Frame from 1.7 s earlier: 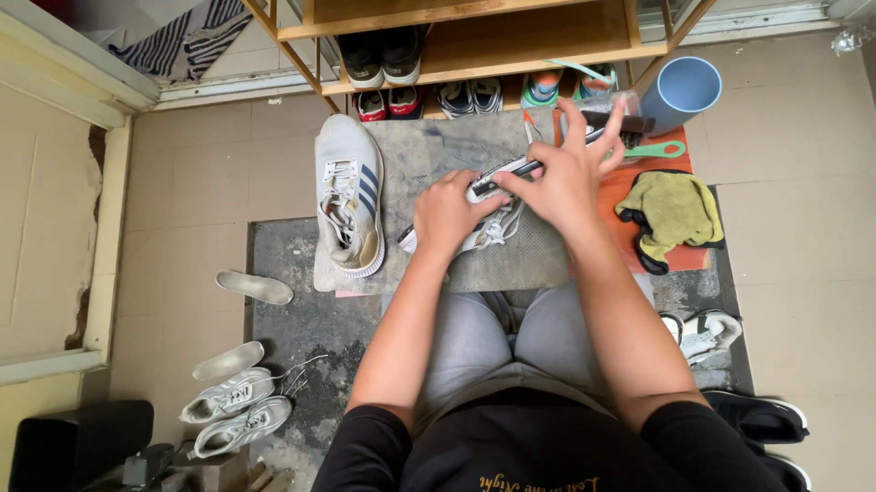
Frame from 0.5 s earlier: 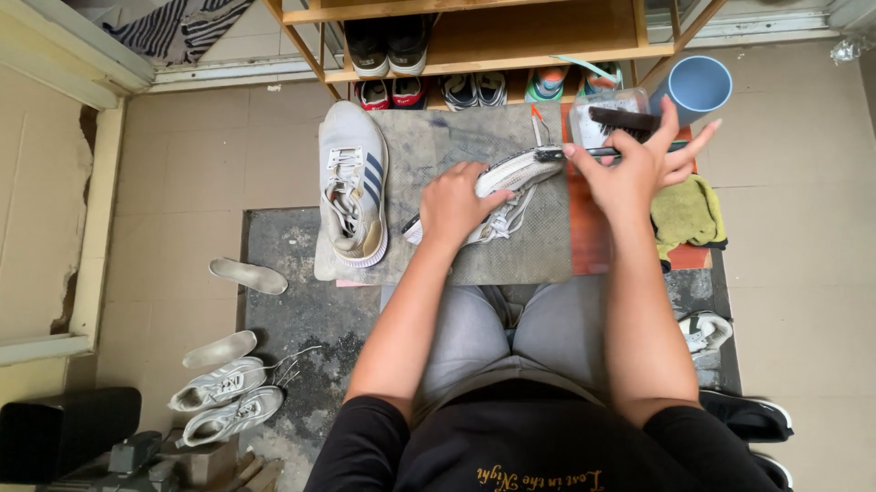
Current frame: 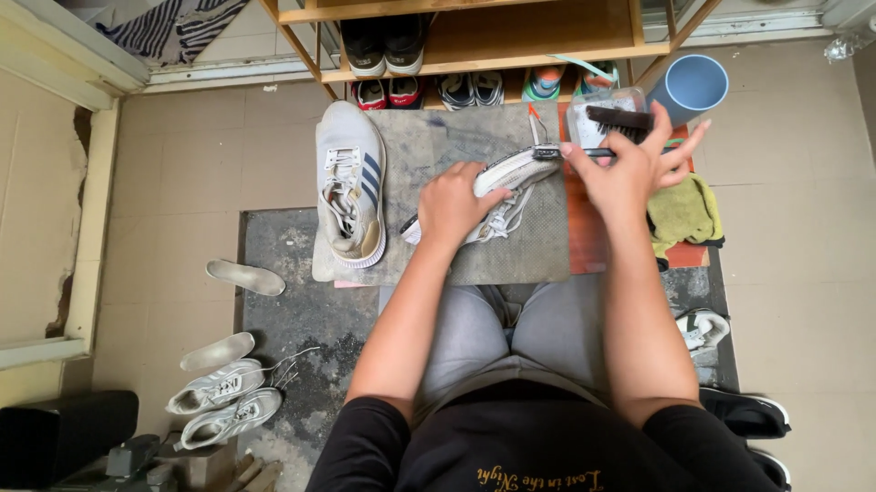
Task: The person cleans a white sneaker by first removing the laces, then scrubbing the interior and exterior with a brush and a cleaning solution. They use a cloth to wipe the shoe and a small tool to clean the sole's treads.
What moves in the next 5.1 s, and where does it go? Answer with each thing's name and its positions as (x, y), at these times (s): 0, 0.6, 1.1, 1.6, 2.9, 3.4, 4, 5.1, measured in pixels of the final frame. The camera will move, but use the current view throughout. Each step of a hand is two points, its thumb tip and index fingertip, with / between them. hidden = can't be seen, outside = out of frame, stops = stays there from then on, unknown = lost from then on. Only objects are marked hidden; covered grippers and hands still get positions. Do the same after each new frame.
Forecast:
small black toothbrush: (591, 153) (552, 170) (561, 173) (561, 173) (599, 162) (594, 159) (558, 168) (566, 164)
right hand: (568, 155)/(600, 160) (526, 168)/(558, 176) (534, 168)/(570, 183) (535, 170)/(570, 185) (572, 157)/(600, 171) (573, 155)/(601, 172) (534, 164)/(563, 176) (544, 157)/(575, 172)

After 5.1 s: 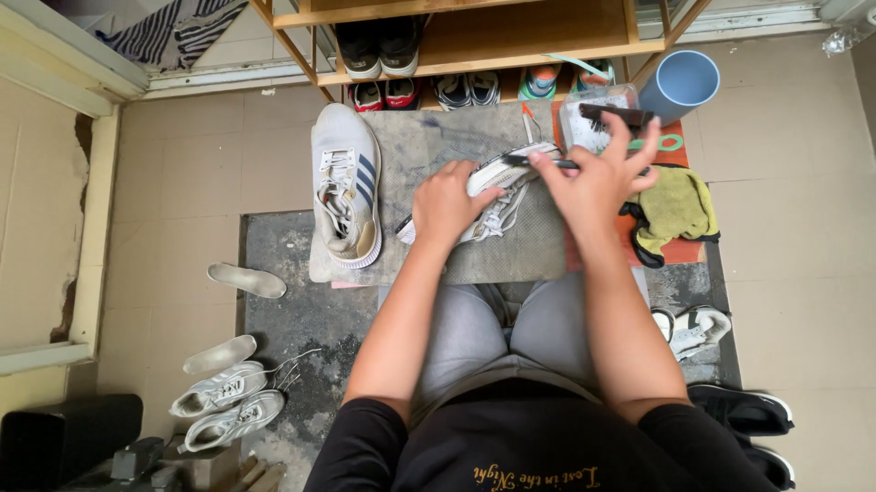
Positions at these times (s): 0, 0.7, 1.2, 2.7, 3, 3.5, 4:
small black toothbrush: (558, 163) (586, 161) (591, 161) (587, 173) (568, 171) (594, 160) (575, 161)
right hand: (536, 156)/(567, 170) (564, 155)/(589, 172) (571, 150)/(595, 173) (585, 174)/(587, 177) (560, 178)/(563, 174) (584, 161)/(591, 167) (563, 163)/(571, 168)

